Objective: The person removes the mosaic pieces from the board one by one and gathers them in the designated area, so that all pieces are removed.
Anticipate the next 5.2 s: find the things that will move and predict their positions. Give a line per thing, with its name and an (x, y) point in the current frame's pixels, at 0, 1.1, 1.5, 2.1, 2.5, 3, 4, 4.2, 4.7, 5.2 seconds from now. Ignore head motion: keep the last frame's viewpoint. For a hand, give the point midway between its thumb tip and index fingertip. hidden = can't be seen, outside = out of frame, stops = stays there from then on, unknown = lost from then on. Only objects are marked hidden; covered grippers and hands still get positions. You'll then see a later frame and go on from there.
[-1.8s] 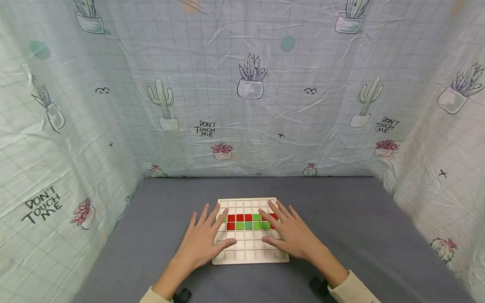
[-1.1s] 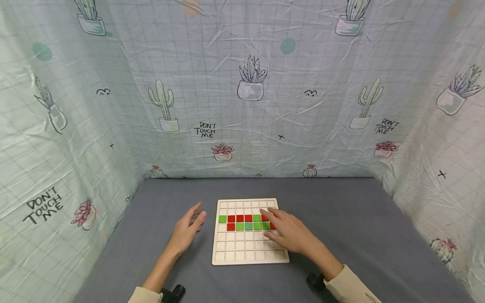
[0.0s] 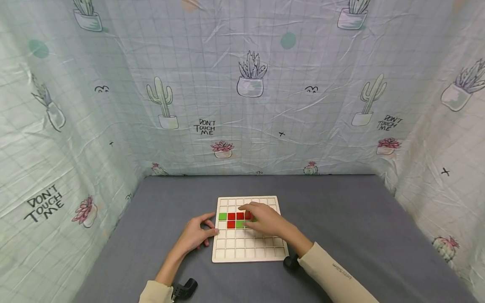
green square mosaic tile: (223, 216) (223, 216) (222, 217) (222, 217) (222, 217) (222, 216) (251, 208) (256, 207) (271, 206) (284, 205)
right hand: (239, 218) (221, 216) (219, 218) (219, 218) (219, 218) (220, 213) (249, 206) (255, 205) (269, 204) (283, 202)

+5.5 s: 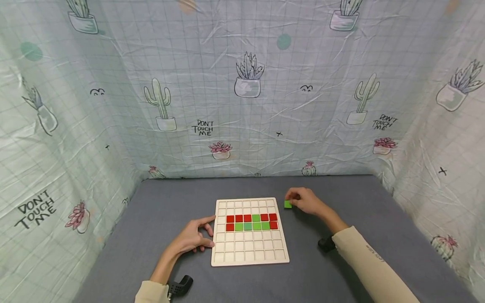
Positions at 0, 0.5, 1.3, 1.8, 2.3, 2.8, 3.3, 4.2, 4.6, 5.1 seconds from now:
right hand: (286, 202) (290, 201) (289, 202) (288, 204) (288, 203) (288, 203) (281, 201) (240, 211) (230, 214) (228, 218)

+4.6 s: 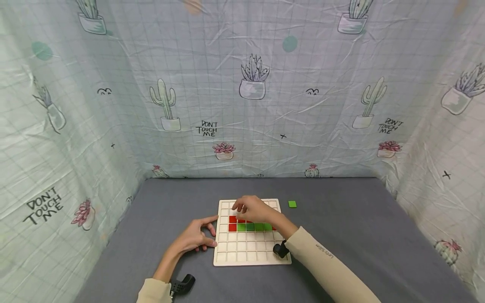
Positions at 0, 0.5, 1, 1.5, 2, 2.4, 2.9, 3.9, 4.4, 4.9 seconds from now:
red square mosaic tile: (233, 220) (233, 220) (232, 220) (233, 220) (232, 220) (232, 219) (233, 220) (259, 213) (278, 208) (294, 204)
right hand: (233, 214) (231, 219) (231, 220) (232, 220) (231, 219) (231, 218) (231, 219) (258, 212) (278, 207) (295, 202)

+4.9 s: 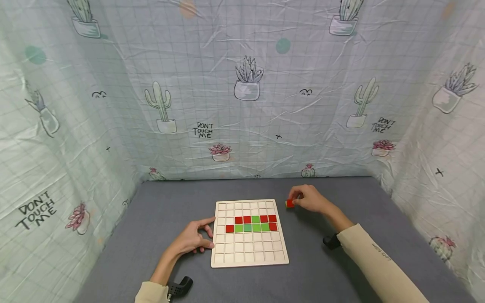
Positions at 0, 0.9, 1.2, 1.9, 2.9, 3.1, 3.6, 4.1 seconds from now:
red square mosaic tile: (290, 204) (300, 202) stops
right hand: (291, 202) (300, 201) (300, 204) (300, 205) (299, 205) (300, 205) (299, 205) (296, 202)

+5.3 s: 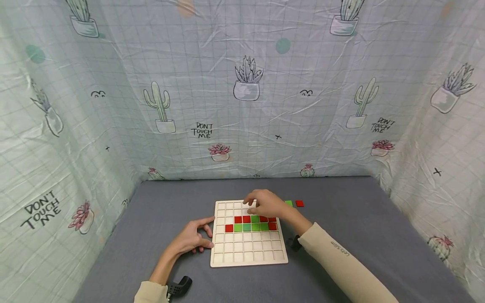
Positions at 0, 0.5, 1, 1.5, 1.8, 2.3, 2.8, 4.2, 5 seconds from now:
red square mosaic tile: (229, 228) (229, 228) (229, 228) (228, 229) (228, 229) (229, 228) (229, 228) (236, 222) (254, 216)
right hand: (244, 209) (229, 218) (225, 226) (226, 230) (226, 230) (226, 230) (226, 227) (234, 221) (252, 215)

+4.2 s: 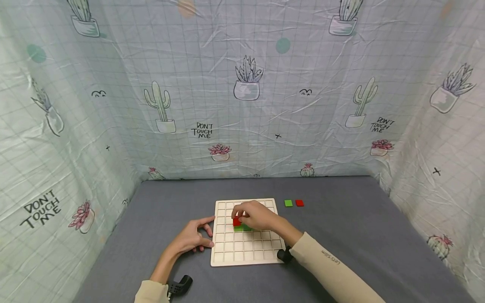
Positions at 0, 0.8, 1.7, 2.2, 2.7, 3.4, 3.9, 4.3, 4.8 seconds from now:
red square mosaic tile: (236, 221) (255, 215) (280, 207) (294, 203) (304, 202) (311, 202) stops
right hand: (234, 220) (252, 214) (277, 205) (292, 201) (304, 199) (310, 200) (310, 204) stops

